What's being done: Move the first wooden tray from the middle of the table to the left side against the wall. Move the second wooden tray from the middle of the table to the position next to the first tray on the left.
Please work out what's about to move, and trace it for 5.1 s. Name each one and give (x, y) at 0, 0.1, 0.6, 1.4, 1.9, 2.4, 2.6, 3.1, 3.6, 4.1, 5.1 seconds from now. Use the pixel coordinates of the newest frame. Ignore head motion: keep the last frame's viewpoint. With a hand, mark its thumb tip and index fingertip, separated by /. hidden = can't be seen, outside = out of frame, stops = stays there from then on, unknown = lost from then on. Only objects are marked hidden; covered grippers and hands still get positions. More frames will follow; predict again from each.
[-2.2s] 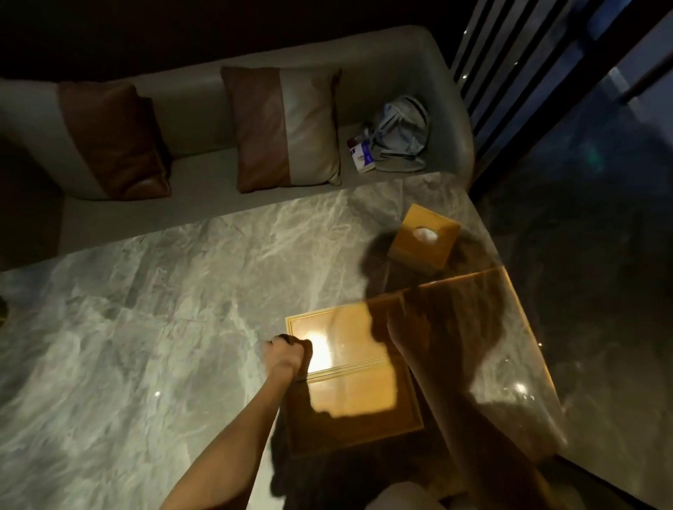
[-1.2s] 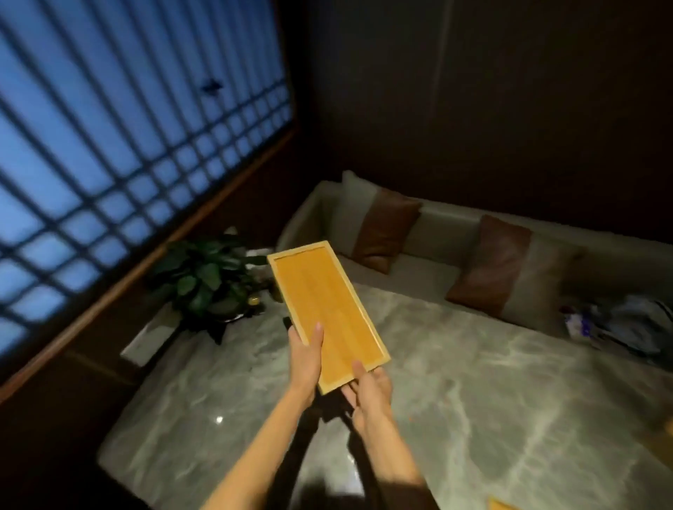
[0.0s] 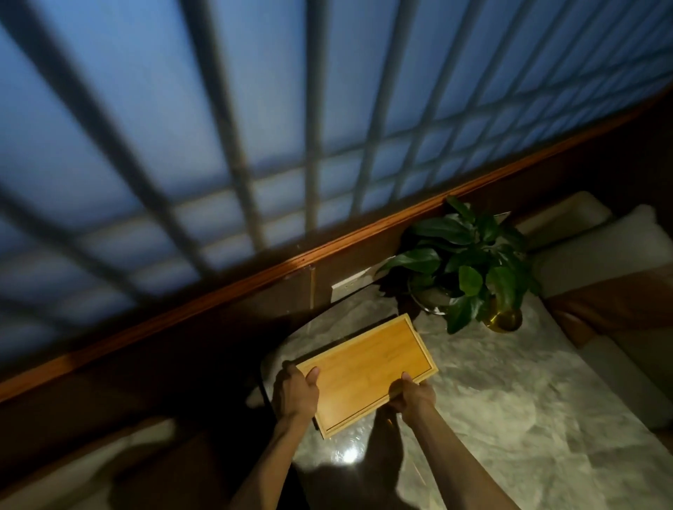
rectangular wooden tray: (364, 373) (364, 376) (365, 362) (361, 323) stops
rectangular wooden tray: outside outside outside outside outside outside outside outside outside outside (467, 473)
left hand: (314, 367)/(290, 368) (310, 368)/(291, 371) (312, 357)/(297, 369) (310, 317)/(306, 332) (317, 326)/(305, 335) (492, 438)/(480, 445) outside outside outside outside (464, 496)/(439, 457)
right hand: (403, 377)/(405, 377) (403, 376)/(406, 378) (405, 361)/(415, 355) (400, 322)/(406, 330) (397, 332)/(399, 326) outside outside outside outside outside outside

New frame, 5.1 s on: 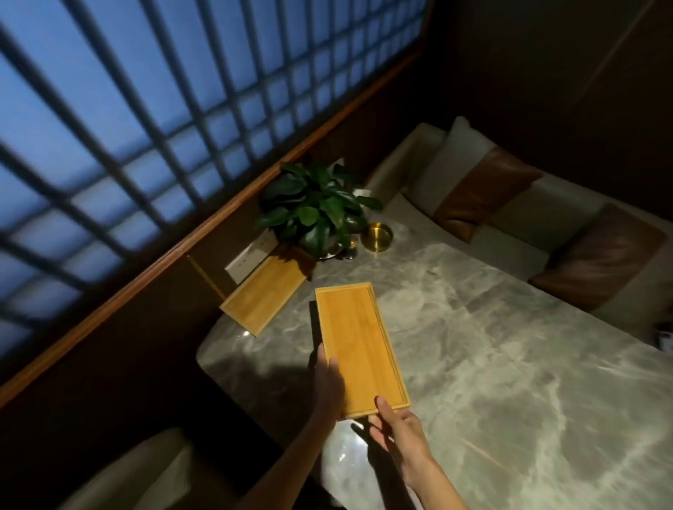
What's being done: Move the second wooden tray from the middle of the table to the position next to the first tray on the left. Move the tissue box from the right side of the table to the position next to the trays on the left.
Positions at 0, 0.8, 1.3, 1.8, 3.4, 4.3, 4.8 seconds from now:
rectangular wooden tray: (360, 348) (328, 334) (320, 324) (312, 315) (314, 304) stops
left hand: (339, 354)/(330, 344) (280, 338)/(264, 338) unknown
right hand: (376, 400)/(378, 414) (351, 330)/(350, 335) unknown

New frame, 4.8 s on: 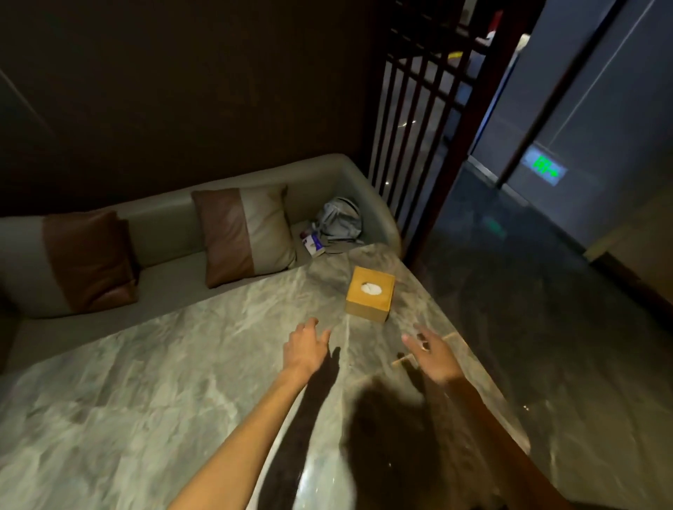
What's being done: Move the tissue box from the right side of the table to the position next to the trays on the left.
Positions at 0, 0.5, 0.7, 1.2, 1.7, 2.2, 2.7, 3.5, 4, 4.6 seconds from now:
square wooden tissue box: (370, 293) (372, 290) (371, 291) (308, 317) outside outside outside outside outside outside
left hand: (327, 330)/(316, 323) (362, 293)/(357, 292) (361, 297)/(355, 292) (296, 321)/(286, 321) outside outside outside outside outside outside
right hand: (404, 336)/(414, 326) (384, 286)/(397, 284) (378, 296)/(396, 286) (317, 326)/(335, 308) outside/(90, 506) outside outside outside outside outside

